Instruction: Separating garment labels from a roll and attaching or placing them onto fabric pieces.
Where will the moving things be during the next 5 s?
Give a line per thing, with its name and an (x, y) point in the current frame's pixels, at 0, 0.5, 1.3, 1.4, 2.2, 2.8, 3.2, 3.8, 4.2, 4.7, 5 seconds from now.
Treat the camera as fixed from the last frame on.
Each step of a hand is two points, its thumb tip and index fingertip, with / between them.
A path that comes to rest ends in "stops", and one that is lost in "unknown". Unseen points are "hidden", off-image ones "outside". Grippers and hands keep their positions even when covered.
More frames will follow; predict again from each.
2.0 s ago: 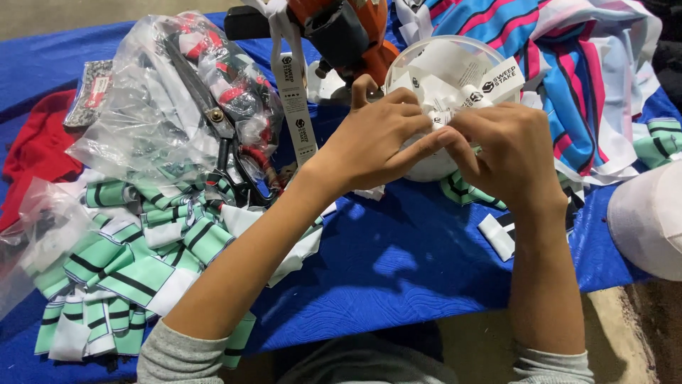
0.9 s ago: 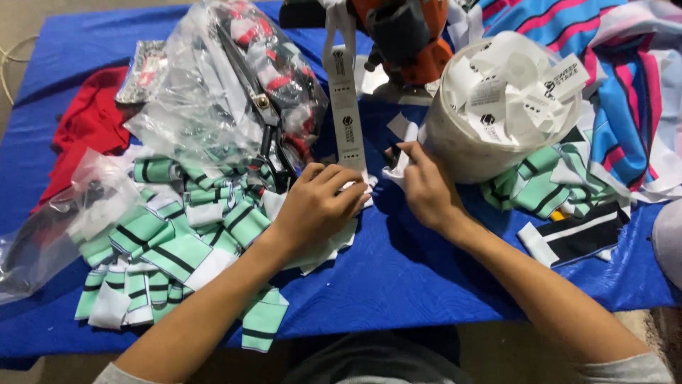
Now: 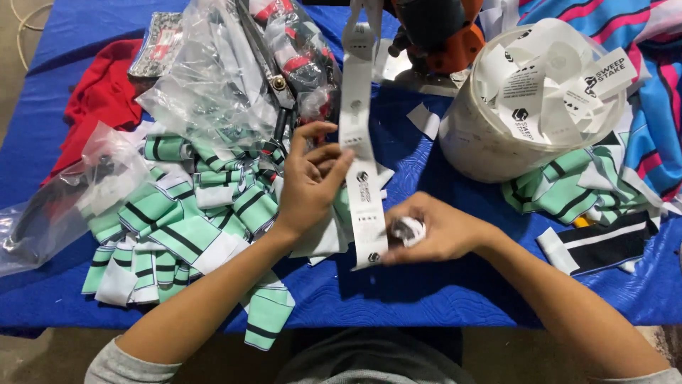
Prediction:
thread snips wrapped in white cloth: (407, 229) (424, 173) (418, 184) (414, 180) (426, 191) (422, 195) (420, 195) (417, 195) (413, 197) stops
long white printed label ribbon: (359, 160) (362, 150) (359, 134) (358, 131) (361, 133) (361, 134) (368, 132) (369, 130) stops
left hand: (356, 156)/(338, 124) (362, 167)/(347, 139) (365, 175)/(371, 163) (363, 170)/(369, 158) (373, 181)/(374, 162) (368, 185)/(382, 167) (383, 193)/(390, 169) (385, 199)/(392, 172) (386, 205)/(394, 177) stops
right hand: (377, 258)/(381, 250) (392, 175)/(390, 168) (394, 169)/(395, 163) (394, 170)/(397, 171) (416, 167)/(414, 208) (415, 184)/(401, 195) (412, 187)/(393, 185) (402, 194)/(385, 197) (398, 197)/(401, 219) (398, 198)/(395, 215) (398, 199)/(387, 206)

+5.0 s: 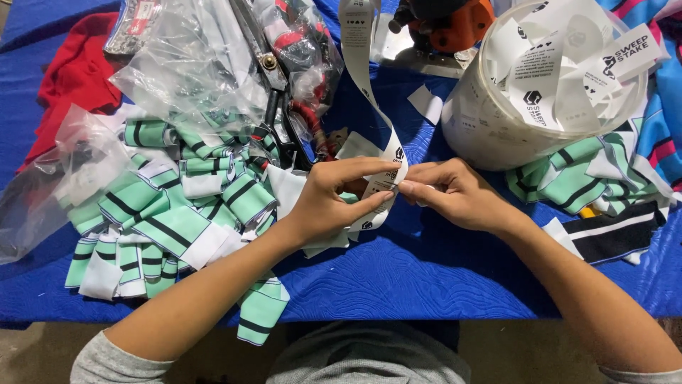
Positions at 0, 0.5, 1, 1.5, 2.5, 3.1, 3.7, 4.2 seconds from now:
thread snips wrapped in white cloth: (413, 188) (413, 188) (414, 188) (414, 189) (413, 190) (412, 190) (411, 190) (410, 169)
long white printed label ribbon: (374, 110) (375, 110) (377, 111) (378, 111) (384, 113) (383, 113) (383, 114) (356, 113)
left hand: (390, 194)/(399, 164) (390, 194)/(400, 165) (392, 195)/(402, 166) (392, 197)/(402, 168) (392, 199)/(402, 168) (392, 199)/(402, 168) (392, 202)/(403, 169) (376, 170)/(370, 129)
right hand: (400, 188)/(387, 195) (399, 190)/(390, 200) (400, 189)/(389, 196) (396, 189)/(390, 199) (391, 188)/(402, 212) (392, 187)/(404, 210) (392, 188)/(401, 211) (393, 175)/(388, 141)

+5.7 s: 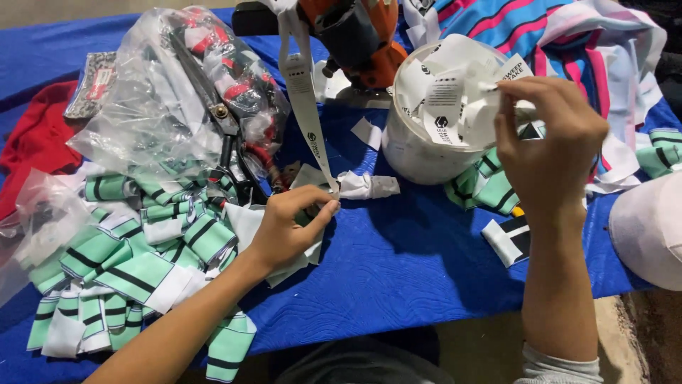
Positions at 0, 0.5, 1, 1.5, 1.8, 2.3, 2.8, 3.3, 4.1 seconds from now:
long white printed label ribbon: (308, 123) (311, 125) (305, 131) (315, 147) (308, 166) (309, 162) (317, 157) (313, 189) (316, 191)
short white printed label piece: (485, 101) (463, 108) (465, 103) stops
left hand: (337, 207)/(338, 209) (342, 216)/(344, 210) (333, 214)/(313, 170) (349, 253)/(336, 195) (307, 186)/(296, 158) (310, 190)/(299, 161) (311, 194)/(299, 159) (313, 188)/(294, 149) (318, 204)/(319, 176)
right hand: (508, 98)/(500, 86) (474, 128)/(464, 144) (502, 211)/(517, 142) (339, 206)/(344, 219) (325, 252)/(338, 261) (351, 258)/(369, 263) (337, 219)/(343, 231) (377, 300)/(371, 311) (371, 178)/(368, 178)

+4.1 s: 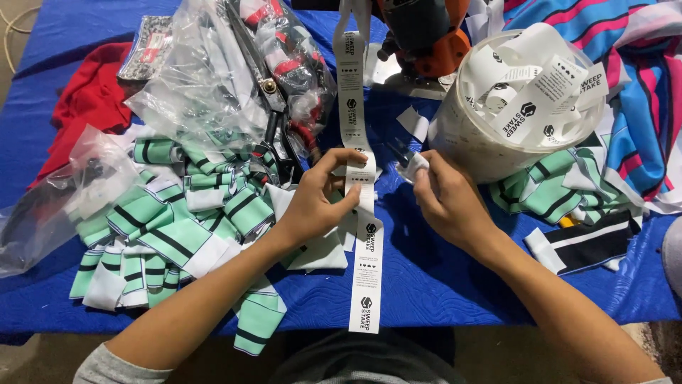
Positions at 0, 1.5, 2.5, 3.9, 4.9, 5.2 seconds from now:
thread snips wrapped in white cloth: (413, 164) (408, 192) (405, 197) (412, 196) (406, 205) (406, 204)
long white printed label ribbon: (360, 176) (376, 177) (336, 174) (368, 170) (380, 169) (379, 169)
left hand: (361, 189)/(366, 161) (376, 208)/(389, 170) (345, 164)/(342, 148) (371, 199)/(381, 167) (376, 212)/(389, 182) (377, 213)/(390, 182)
right hand: (419, 169)/(413, 170) (393, 197)/(376, 195) (399, 192)/(378, 184) (402, 189)/(384, 181) (390, 206)/(374, 202) (390, 204)/(374, 204)

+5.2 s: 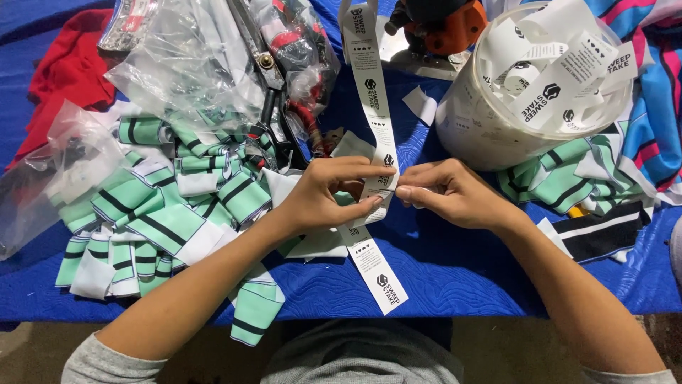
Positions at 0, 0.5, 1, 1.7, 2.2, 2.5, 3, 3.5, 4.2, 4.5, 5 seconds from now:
long white printed label ribbon: (384, 155) (386, 155) (387, 155) (388, 157) (388, 158) (389, 158) (389, 158) (389, 158) (389, 158) (389, 157) (362, 131)
left hand: (380, 202)/(395, 169) (379, 203)/(393, 170) (381, 202)/(396, 168) (380, 203)/(394, 170) (380, 203)/(395, 169) (381, 204)/(396, 170) (382, 202)/(397, 171) (382, 205)/(397, 171) (383, 205)/(398, 170) (382, 205)/(398, 170) (370, 173)/(370, 127)
right hand: (394, 192)/(377, 192) (396, 194)/(379, 193) (395, 193)/(381, 197) (393, 192)/(394, 211) (392, 194)/(392, 209) (392, 194)/(392, 209) (390, 193)/(399, 213) (388, 194)/(397, 214) (386, 193)/(397, 216) (387, 196)/(396, 215) (393, 171)/(388, 144)

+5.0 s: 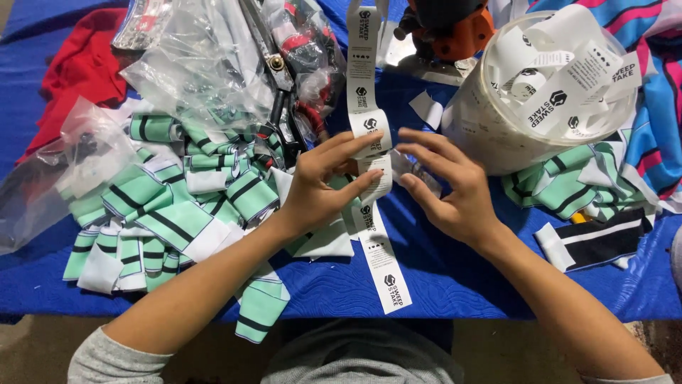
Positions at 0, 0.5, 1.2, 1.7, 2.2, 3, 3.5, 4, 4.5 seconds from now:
long white printed label ribbon: (369, 133) (363, 76) (363, 76) (363, 76) (363, 76) (363, 76) (363, 76) (363, 76) (364, 86)
longer white printed label piece: hidden (390, 228) (375, 221) (373, 201) (398, 183) (518, 112) (613, 115) (589, 106) (569, 97)
left hand: (378, 174)/(379, 129) (395, 200)/(400, 165) (396, 198)/(397, 183) (364, 157)/(359, 123) (399, 212)/(397, 182) (491, 114)/(515, 102) (606, 116)/(572, 116) (576, 115)/(598, 94) (376, 175)/(375, 155)
right hand: (401, 173)/(396, 146) (415, 161)/(416, 160) (418, 157)/(418, 152) (376, 221)/(395, 171) (412, 173)/(407, 174) (521, 178)/(523, 131) (651, 126)/(619, 108) (601, 148)/(561, 143) (560, 223)/(552, 197)

